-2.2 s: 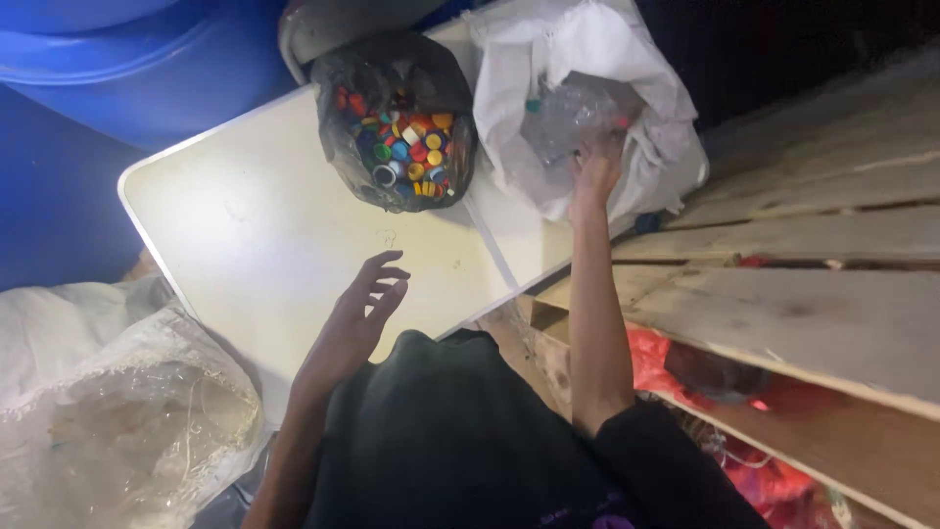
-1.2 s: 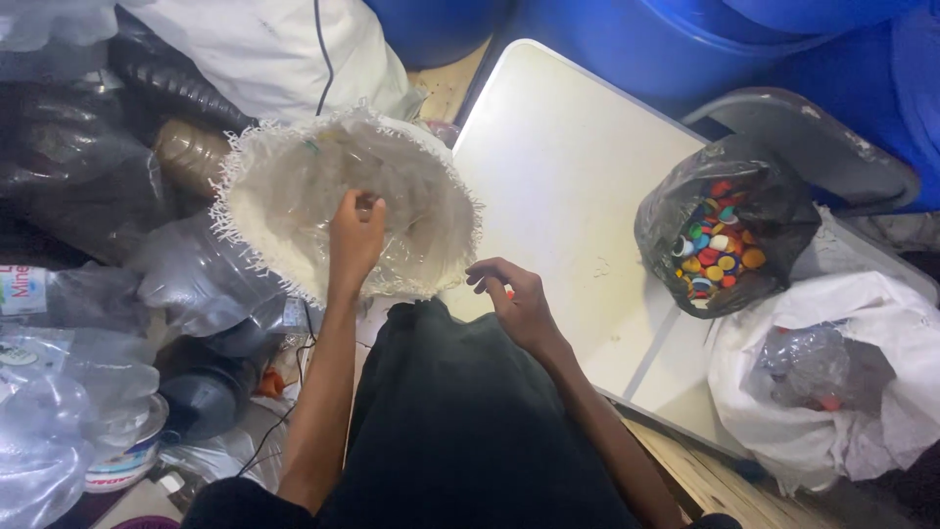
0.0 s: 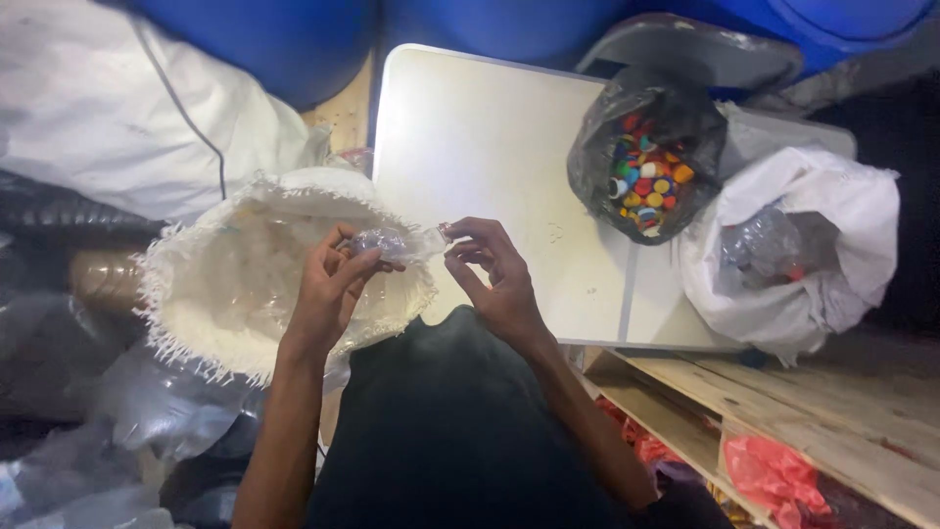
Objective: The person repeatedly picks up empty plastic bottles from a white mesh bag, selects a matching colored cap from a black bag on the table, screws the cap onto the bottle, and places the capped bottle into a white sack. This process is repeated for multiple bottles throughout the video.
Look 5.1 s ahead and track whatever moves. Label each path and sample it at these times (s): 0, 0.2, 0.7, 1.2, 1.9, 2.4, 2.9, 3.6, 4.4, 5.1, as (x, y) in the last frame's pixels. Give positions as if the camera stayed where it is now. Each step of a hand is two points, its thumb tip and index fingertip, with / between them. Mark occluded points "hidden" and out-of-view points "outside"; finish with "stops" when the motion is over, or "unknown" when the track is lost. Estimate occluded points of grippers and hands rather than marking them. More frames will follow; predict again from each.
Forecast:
small crinkled clear plastic bottle: (388, 245) (451, 263) (583, 281) (612, 260) (622, 246) (638, 245) (597, 256) (487, 284) (559, 250) (645, 272)
red bottle cap: hidden hidden hidden hidden (684, 198) (675, 241) (599, 223) (536, 209) (593, 238) (680, 269)
left hand: (373, 253)/(373, 237) (433, 262)/(434, 253) (599, 294)/(607, 260) (629, 270)/(629, 243) (644, 255)/(635, 234) (663, 255)/(655, 235) (616, 252)/(616, 238) (502, 280)/(495, 276) (581, 245)/(575, 236) (662, 285)/(660, 258)
right hand: (449, 264)/(449, 232) (504, 276)/(502, 257) (630, 255)/(605, 257) (699, 223)/(709, 214) (682, 203)/(694, 194) (677, 254)/(685, 238) (654, 254)/(649, 238) (543, 242)/(534, 210) (595, 251)/(593, 228) (687, 276)/(690, 256)

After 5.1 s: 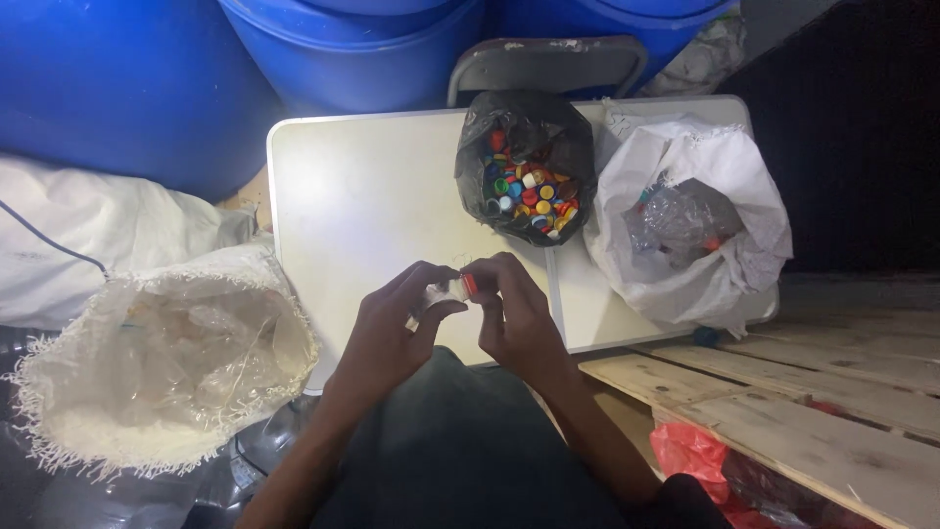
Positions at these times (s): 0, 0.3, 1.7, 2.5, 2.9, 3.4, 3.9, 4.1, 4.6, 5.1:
small crinkled clear plastic bottle: (438, 295) (452, 297) (441, 330) (426, 334) (441, 305) (462, 307) (446, 312) (456, 301) (454, 290) (452, 279)
red bottle cap: (470, 285) (482, 287) (507, 282) (489, 274) (508, 290) (517, 288) (505, 302) (514, 295) (523, 297) (503, 239)
left hand: (457, 304)/(451, 278) (455, 303)/(467, 272) (506, 294)/(507, 282) (471, 270)/(507, 290) (516, 311)/(508, 283) (501, 311)/(516, 277) (496, 304)/(502, 298) (496, 311)/(503, 281) (488, 335)/(514, 305) (517, 260)/(498, 235)
right hand: (483, 289)/(472, 270) (493, 285)/(488, 287) (546, 282)/(523, 294) (534, 284)/(510, 264) (534, 293)/(520, 265) (524, 298)/(525, 277) (530, 301)/(517, 284) (534, 305)/(532, 285) (527, 299)/(536, 301) (494, 319)/(490, 272)

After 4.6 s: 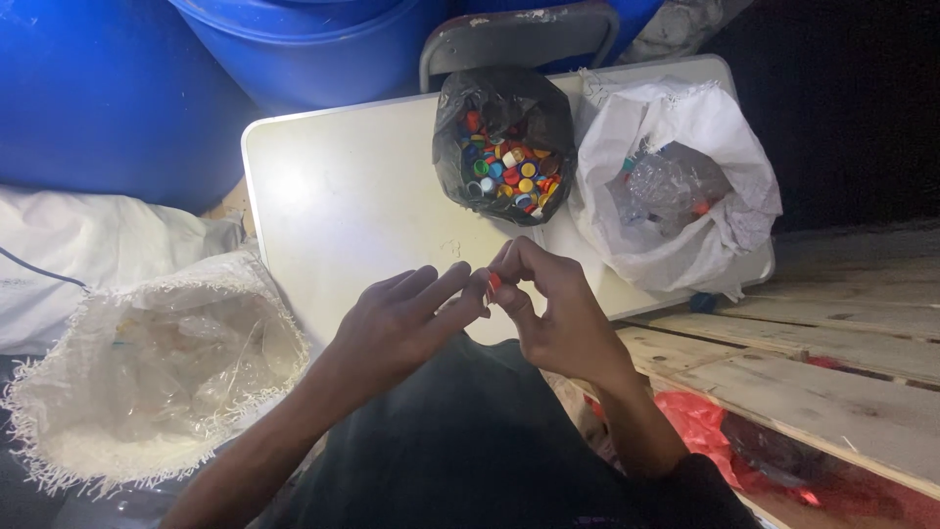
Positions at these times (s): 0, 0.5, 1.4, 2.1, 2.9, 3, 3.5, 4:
small crinkled clear plastic bottle: (441, 281) (438, 271) (661, 177) (661, 177) hidden hidden hidden hidden
red bottle cap: (493, 282) (469, 226) (748, 155) hidden hidden hidden hidden hidden
smooth clear plastic bottle: hidden hidden hidden hidden hidden hidden (182, 339) (356, 286)
left hand: (452, 325)/(474, 292) (474, 246)/(453, 222) (486, 275)/(485, 256) (271, 327)/(276, 316) (217, 277)/(238, 302) (209, 287)/(233, 305) (199, 356)/(167, 335) (354, 275)/(349, 256)
right hand: (485, 285)/(496, 286) (460, 308)/(454, 261) (646, 227)/(668, 205) (354, 331)/(332, 314) (236, 386)/(231, 383) (243, 381)/(241, 377) (228, 370)/(220, 303) (395, 299)/(402, 264)

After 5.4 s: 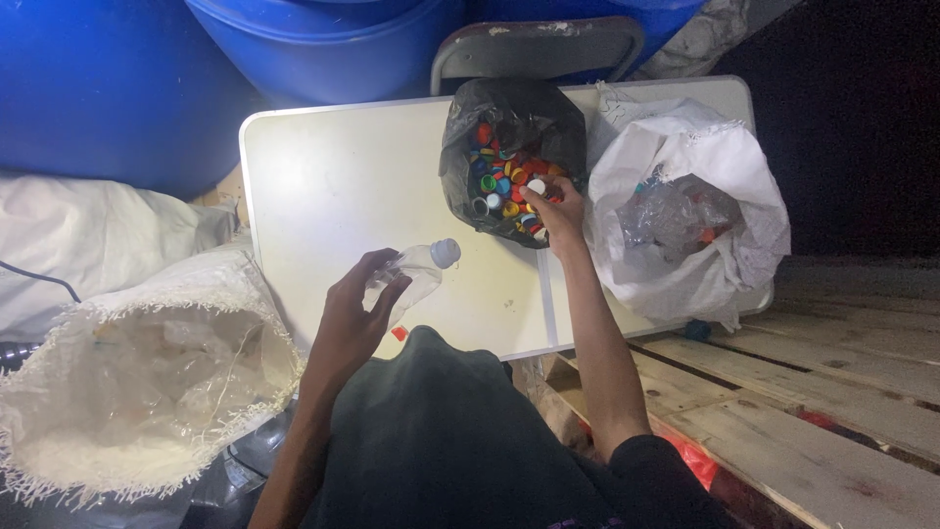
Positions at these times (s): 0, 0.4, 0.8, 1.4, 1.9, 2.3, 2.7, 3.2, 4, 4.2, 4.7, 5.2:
smooth clear plastic bottle: (408, 279) (405, 282) (397, 300) (403, 308) (384, 327) (386, 318) (369, 328) (346, 309) (518, 311) (564, 311) (676, 210) hidden
white bottle cap: (536, 187) (466, 244) (418, 302) (431, 315) (397, 356) (389, 368) (417, 346) (423, 327) (593, 282) (637, 278) hidden hidden
white sack of capped bottles: (687, 216) (687, 216) (687, 216) (687, 216) (687, 216) (687, 216) (687, 216) (687, 216) (687, 216) (687, 216) (687, 216) (703, 199)
left hand: (405, 280)/(395, 254) (399, 289)/(393, 255) (390, 305)/(387, 265) (395, 314)/(393, 274) (381, 329)/(381, 291) (414, 333)/(413, 288) (424, 324)/(420, 300) (410, 309)/(408, 285) (542, 292)/(533, 260) (539, 310)/(528, 266) (511, 279)/(504, 262) (619, 211)/(613, 192)
right hand: (523, 188)/(535, 178) (478, 250)/(473, 217) (449, 288)/(446, 267) (483, 287)/(479, 277) (436, 326)/(433, 296) (424, 333)/(424, 305) (434, 316)/(447, 303) (426, 306)/(440, 303) (513, 343)/(517, 312) (566, 333)/(562, 317) (700, 218)/(681, 223) (654, 176)/(707, 164)

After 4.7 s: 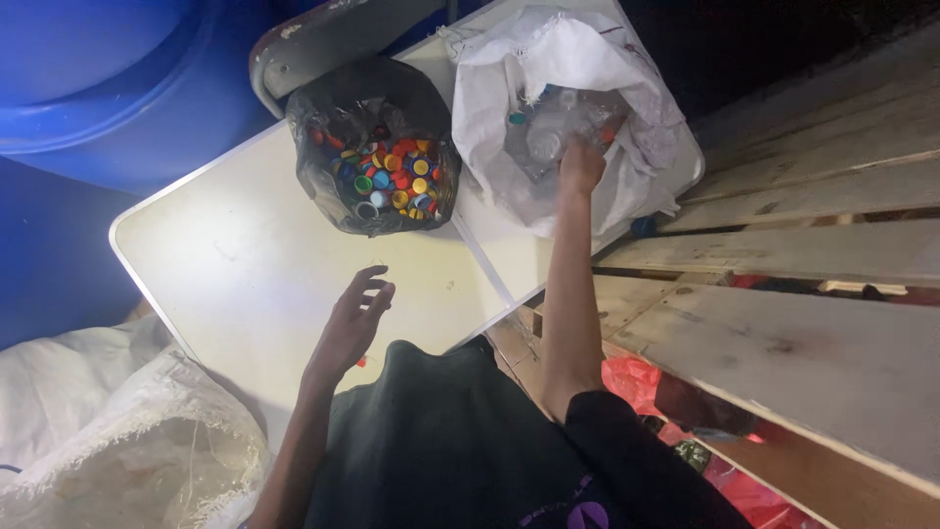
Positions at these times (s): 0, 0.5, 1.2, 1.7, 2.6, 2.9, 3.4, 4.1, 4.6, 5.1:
white sack of capped bottles: (570, 121) (571, 109) (597, 90) (570, 93) (562, 104) (538, 115) stops
left hand: (390, 286)/(385, 269) (464, 171)/(453, 154) (519, 19)/(507, 24) (503, 51)/(495, 58) (479, 88)/(458, 67) (362, 217)/(369, 197) (182, 461)/(228, 401) (118, 499)/(86, 517) outside (28, 518)/(33, 480)
right hand: (580, 127)/(568, 139) (513, 109)/(557, 73) (549, 133)/(575, 97) (522, 117)/(546, 94) (538, 87)/(579, 68) (458, 167)/(494, 119) (245, 367)/(229, 348) (202, 450)/(195, 436) (179, 461)/(181, 442) (235, 424)/(230, 404)

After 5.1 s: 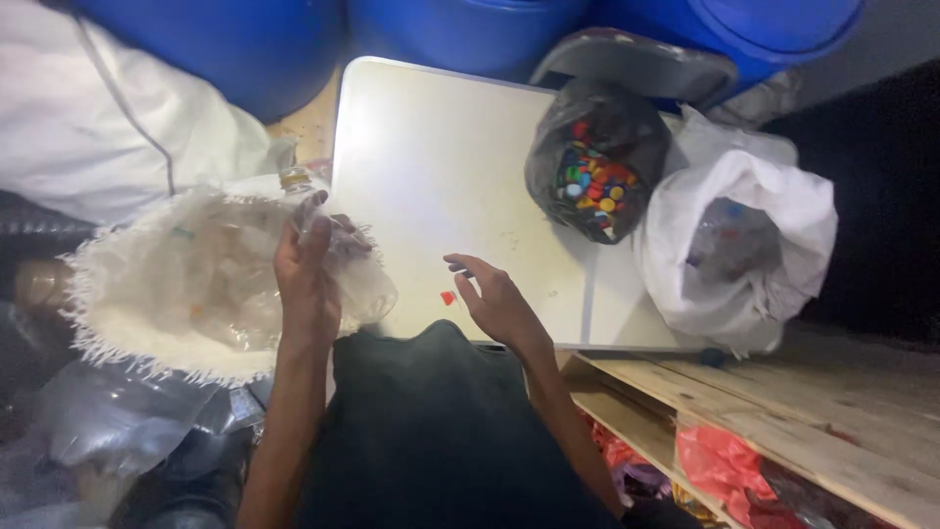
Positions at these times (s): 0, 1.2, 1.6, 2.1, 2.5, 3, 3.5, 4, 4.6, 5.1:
clear bottle with yellowish neck: (335, 250) (565, 247) (578, 245) (556, 269) (537, 286) (547, 293) (551, 297) (547, 289) (537, 293) (538, 288)
yellow bottle cap: hidden (638, 194) (616, 227) (606, 251) (607, 269) (622, 276) (597, 291) (613, 270) (623, 232) (599, 203)
left hand: (324, 222)/(323, 196) (589, 249)/(573, 225) (606, 250)/(582, 218) (586, 277)/(560, 240) (570, 287)/(579, 242) (596, 298)/(581, 259) (584, 306)/(575, 267) (593, 292)/(580, 259) (584, 273)/(559, 287) (579, 266)/(557, 281)
right hand: (458, 277)/(450, 258) (644, 198)/(639, 185) (627, 232)/(617, 208) (607, 262)/(603, 227) (619, 252)/(614, 263) (635, 277)/(624, 272) (607, 282)/(599, 282) (624, 266)/(610, 281) (623, 244)/(625, 216) (595, 213)/(605, 193)

